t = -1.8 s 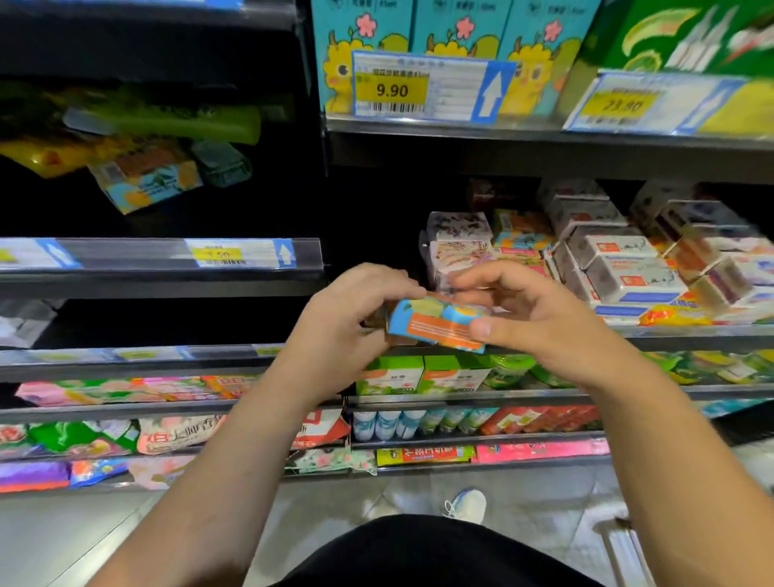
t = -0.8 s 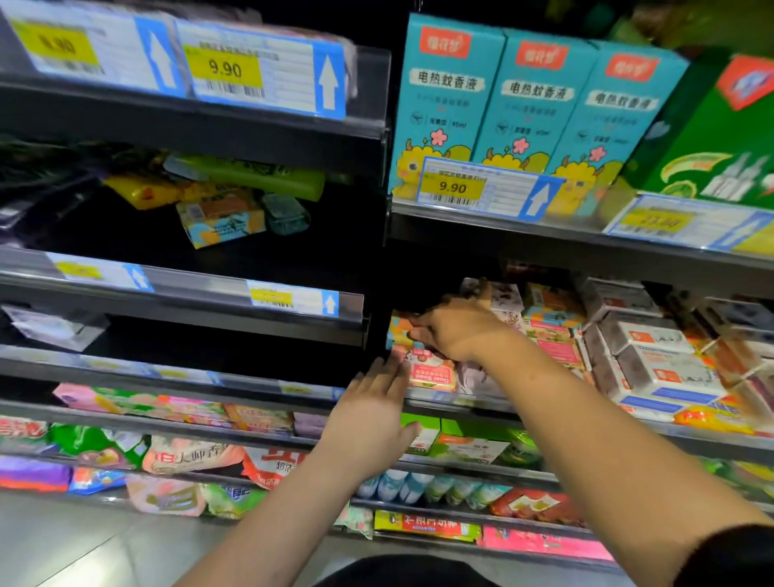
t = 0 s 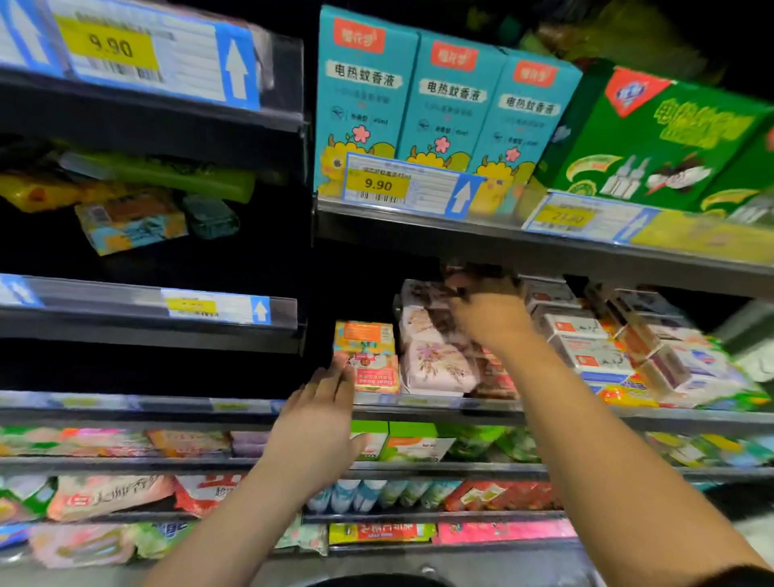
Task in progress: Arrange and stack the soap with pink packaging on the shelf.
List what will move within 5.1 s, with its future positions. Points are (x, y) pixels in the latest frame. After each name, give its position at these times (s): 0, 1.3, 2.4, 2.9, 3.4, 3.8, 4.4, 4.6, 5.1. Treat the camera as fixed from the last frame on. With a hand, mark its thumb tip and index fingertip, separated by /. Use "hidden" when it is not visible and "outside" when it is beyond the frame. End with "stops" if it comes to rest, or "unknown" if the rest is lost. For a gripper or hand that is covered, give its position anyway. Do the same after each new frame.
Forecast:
blue and orange soap box: hidden (517, 349) (420, 529) (378, 549) (448, 531) (532, 467) (585, 451) (624, 457) (629, 446)
left hand: (360, 462)/(339, 385) (359, 458)/(342, 387) (408, 565)/(421, 477) (366, 504)/(372, 460) (422, 570)/(426, 489) (512, 476)/(501, 444) (595, 476)/(555, 405) (603, 497)/(568, 422) (607, 461)/(559, 399)
right hand: (449, 297)/(452, 295) (509, 378)/(526, 323) (457, 483)/(447, 482) (420, 503)/(420, 474) outside/(470, 485) (531, 497)/(544, 452) (564, 491)/(571, 421) (633, 478)/(625, 398) (645, 449)/(638, 406)

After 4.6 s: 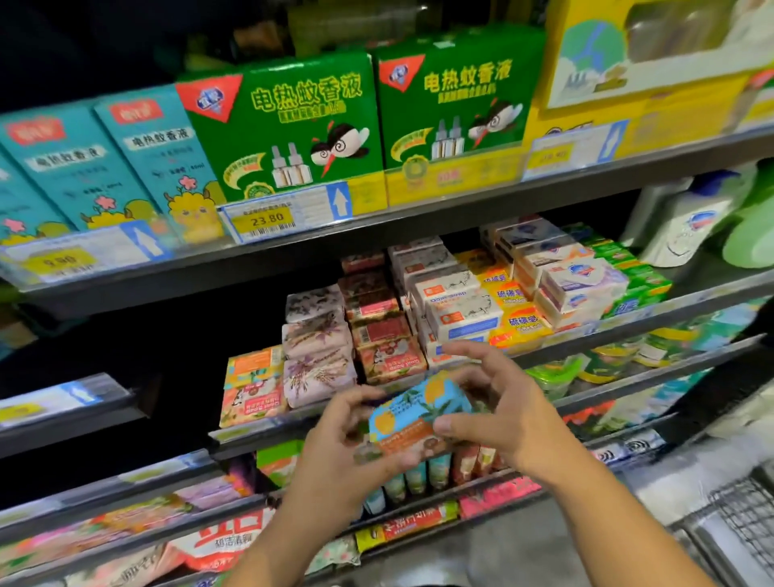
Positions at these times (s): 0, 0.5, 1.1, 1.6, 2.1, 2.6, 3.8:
blue and orange soap box: (418, 415) (426, 402) (415, 401) (339, 377) (268, 319) (244, 339) (252, 339)
left hand: (421, 456)/(387, 394) (421, 421)/(386, 373) (393, 403)/(385, 368) (317, 396)/(288, 351) (274, 375)/(243, 356) (273, 380)/(246, 364) (350, 330)/(319, 299)
right hand: (434, 431)/(439, 352) (446, 398)/(446, 357) (446, 353)/(417, 386) (351, 404)/(338, 348) (267, 337)/(267, 285) (236, 348)/(255, 333) (377, 281)/(357, 243)

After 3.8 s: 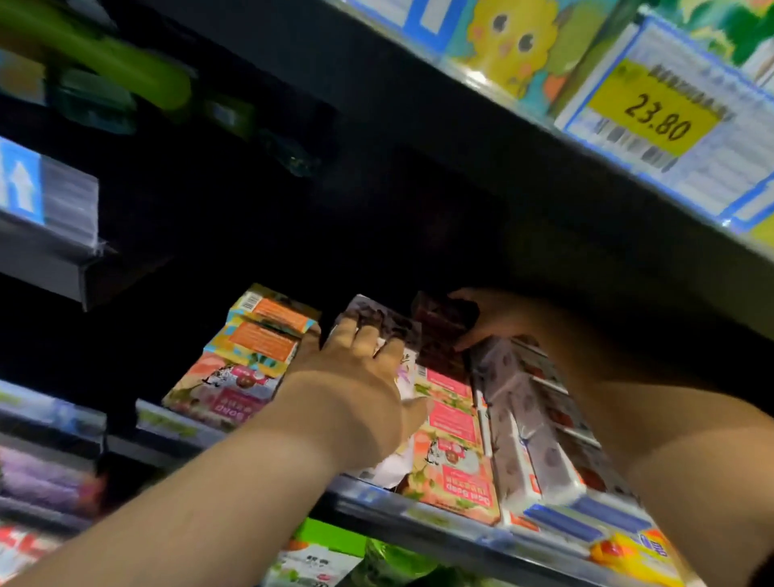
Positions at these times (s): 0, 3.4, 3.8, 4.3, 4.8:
pink soap box: (441, 315) (540, 420) (596, 520) (540, 522) (481, 512)
right hand: (457, 353)/(452, 297) (567, 434)/(561, 420) (671, 516)/(610, 475) (672, 557)/(580, 465) outside/(527, 475)

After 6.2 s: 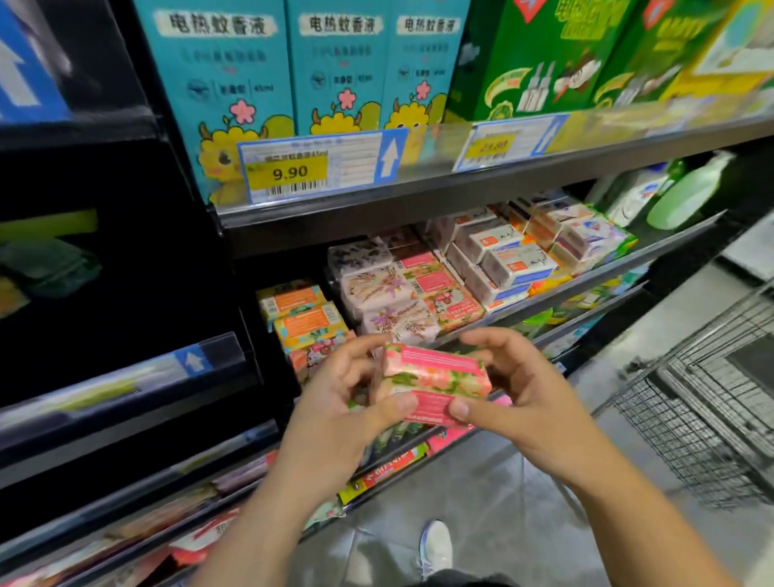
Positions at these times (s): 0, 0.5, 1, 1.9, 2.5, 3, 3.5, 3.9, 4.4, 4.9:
pink soap box: (433, 382) (505, 346) (574, 294) (521, 294) (366, 264) (284, 263) (283, 270) (279, 272) stops
left hand: (423, 404)/(396, 341) (495, 363)/(454, 302) (565, 300)/(521, 276) (472, 307)/(490, 269) (351, 333)/(301, 305) (344, 328)/(293, 294) (343, 328)/(297, 294) (342, 327)/(295, 292) (343, 330)/(298, 297) (405, 279)/(381, 268)
right hand: (449, 404)/(459, 342) (524, 367)/(505, 311) (605, 278)/(583, 257) (551, 287)/(527, 278) (375, 280)/(396, 281) (298, 276)/(282, 273) (295, 275)/(285, 253) (298, 288)/(282, 253) (289, 257)/(292, 252) (455, 286)/(437, 271)

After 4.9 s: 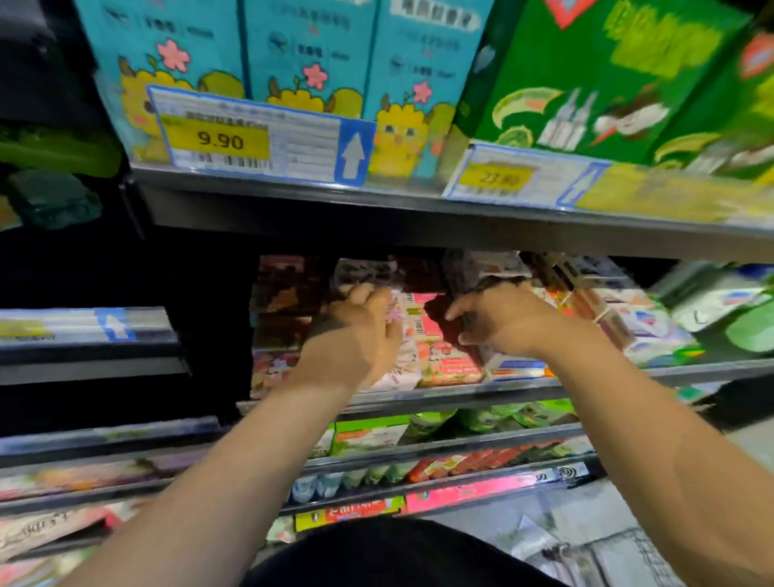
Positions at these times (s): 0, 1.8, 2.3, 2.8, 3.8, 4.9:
pink soap box: (422, 274) (418, 268) (428, 248) (494, 280) (541, 420) (469, 431)
right hand: (460, 337)/(448, 315) (437, 292)/(418, 254) (442, 262)/(434, 250) (508, 283)/(506, 285) (583, 456)/(542, 383) (509, 448)/(502, 392)

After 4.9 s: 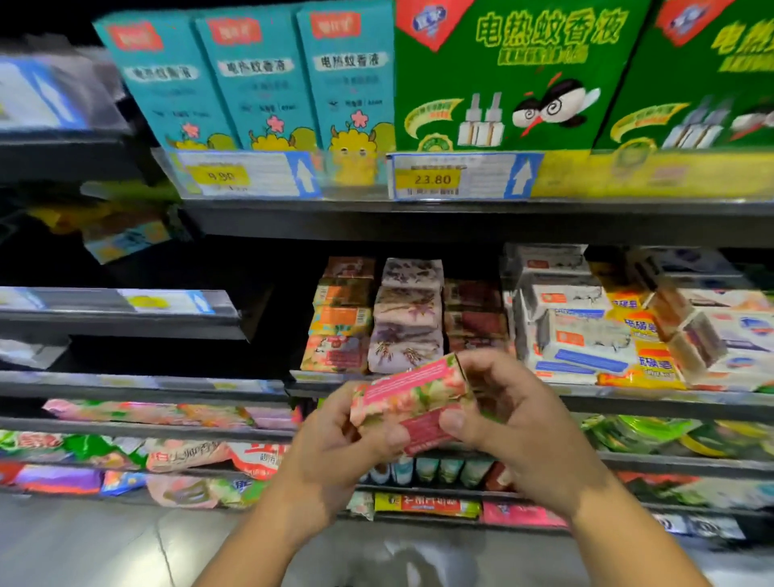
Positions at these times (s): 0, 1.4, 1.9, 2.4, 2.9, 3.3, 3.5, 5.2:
pink soap box: (414, 403) (354, 395) (428, 387) (430, 364) (393, 327) (383, 257) (351, 256) (351, 260)
left hand: (429, 465)/(403, 399) (302, 426)/(326, 356) (397, 362)/(406, 342) (428, 386)/(420, 316) (354, 323)/(341, 291) (350, 343)/(333, 307) (350, 343)/(332, 306) unknown
right hand: (437, 420)/(441, 371) (336, 404)/(382, 348) (461, 346)/(449, 361) (448, 342)/(456, 331) (384, 351)/(398, 294) (359, 285)/(390, 280) (339, 280)/(335, 272) (492, 334)/(474, 287)

